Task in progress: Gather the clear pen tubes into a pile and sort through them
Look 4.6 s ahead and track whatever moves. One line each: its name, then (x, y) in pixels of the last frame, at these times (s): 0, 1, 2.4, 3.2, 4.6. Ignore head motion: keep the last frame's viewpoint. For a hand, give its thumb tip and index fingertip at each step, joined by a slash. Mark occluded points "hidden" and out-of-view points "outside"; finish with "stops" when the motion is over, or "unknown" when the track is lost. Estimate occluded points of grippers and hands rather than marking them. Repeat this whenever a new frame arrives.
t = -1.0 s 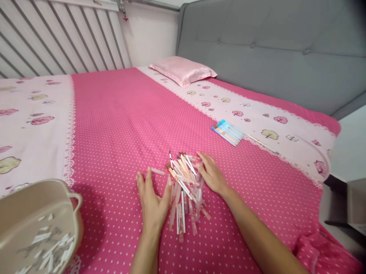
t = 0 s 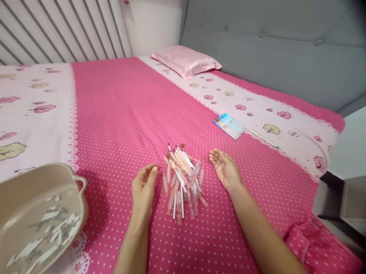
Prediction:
white pen refill: hidden hidden (199, 154) (205, 162) (199, 159)
short frosted pen grip: (165, 184) (164, 178) (164, 168) (172, 171) (181, 173)
left hand: (158, 166)/(158, 164) (166, 183)/(163, 178) (167, 172)/(164, 165) (176, 174)/(176, 166) (181, 179)/(184, 169)
right hand: (219, 151)/(216, 150) (193, 166)/(187, 161) (200, 162)/(200, 147) (205, 159)/(208, 153) (197, 169)/(211, 141)

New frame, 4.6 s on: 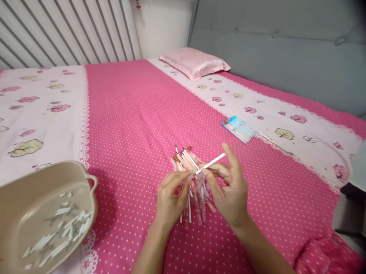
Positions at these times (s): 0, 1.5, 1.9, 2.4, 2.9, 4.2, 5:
white pen refill: (210, 163) (168, 162) (168, 162) (168, 162) (168, 162) (184, 165) (202, 177)
short frosted pen grip: (191, 177) (172, 172) (171, 171) (172, 171) (172, 172) (183, 177) (196, 187)
left hand: (189, 182)/(193, 172) (175, 172)/(172, 168) (175, 173)/(172, 168) (175, 173)/(173, 169) (175, 172)/(173, 169) (187, 178)/(186, 171) (198, 189)/(203, 183)
right hand: (207, 173)/(224, 145) (203, 175)/(199, 175) (213, 172)/(210, 174) (202, 171)/(197, 166) (195, 176)/(191, 173) (210, 163)/(205, 161) (214, 166)/(227, 138)

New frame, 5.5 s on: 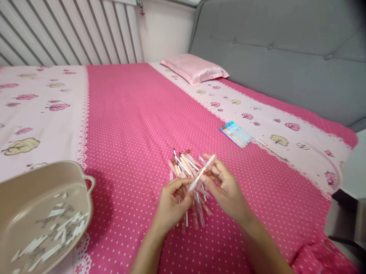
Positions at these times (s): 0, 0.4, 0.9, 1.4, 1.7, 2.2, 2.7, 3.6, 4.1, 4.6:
clear pink pen barrel: (209, 164) (209, 164) (208, 163) (204, 164) (203, 164) (203, 164) (204, 165) (202, 165) stops
left hand: (194, 190)/(197, 181) (196, 190)/(200, 184) (201, 196)/(204, 186) (200, 197)/(204, 188) stops
right hand: (202, 175)/(202, 156) (203, 174)/(199, 160) (203, 176)/(200, 174) (202, 176)/(199, 163) (201, 177)/(199, 163) (205, 172)/(200, 158) (200, 177)/(199, 164) (201, 179)/(195, 163) stops

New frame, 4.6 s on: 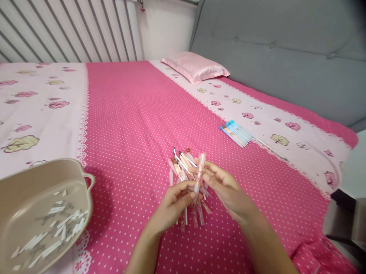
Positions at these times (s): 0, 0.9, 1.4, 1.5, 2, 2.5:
short frosted pen grip: (197, 188) (196, 190) (194, 187) (189, 181) (184, 177) (184, 175)
clear pink pen barrel: (201, 165) (199, 166) (194, 164) (184, 159) (160, 163) (160, 162)
left hand: (198, 194)/(205, 188) (203, 200)/(200, 192) (200, 195)/(197, 188) (196, 188)/(194, 182) (187, 179)/(185, 171) (177, 171)/(171, 167)
right hand: (202, 175)/(195, 162) (196, 180)/(195, 168) (196, 178)/(193, 165) (195, 178)/(193, 164) (191, 182)/(185, 183) (192, 181)/(188, 178)

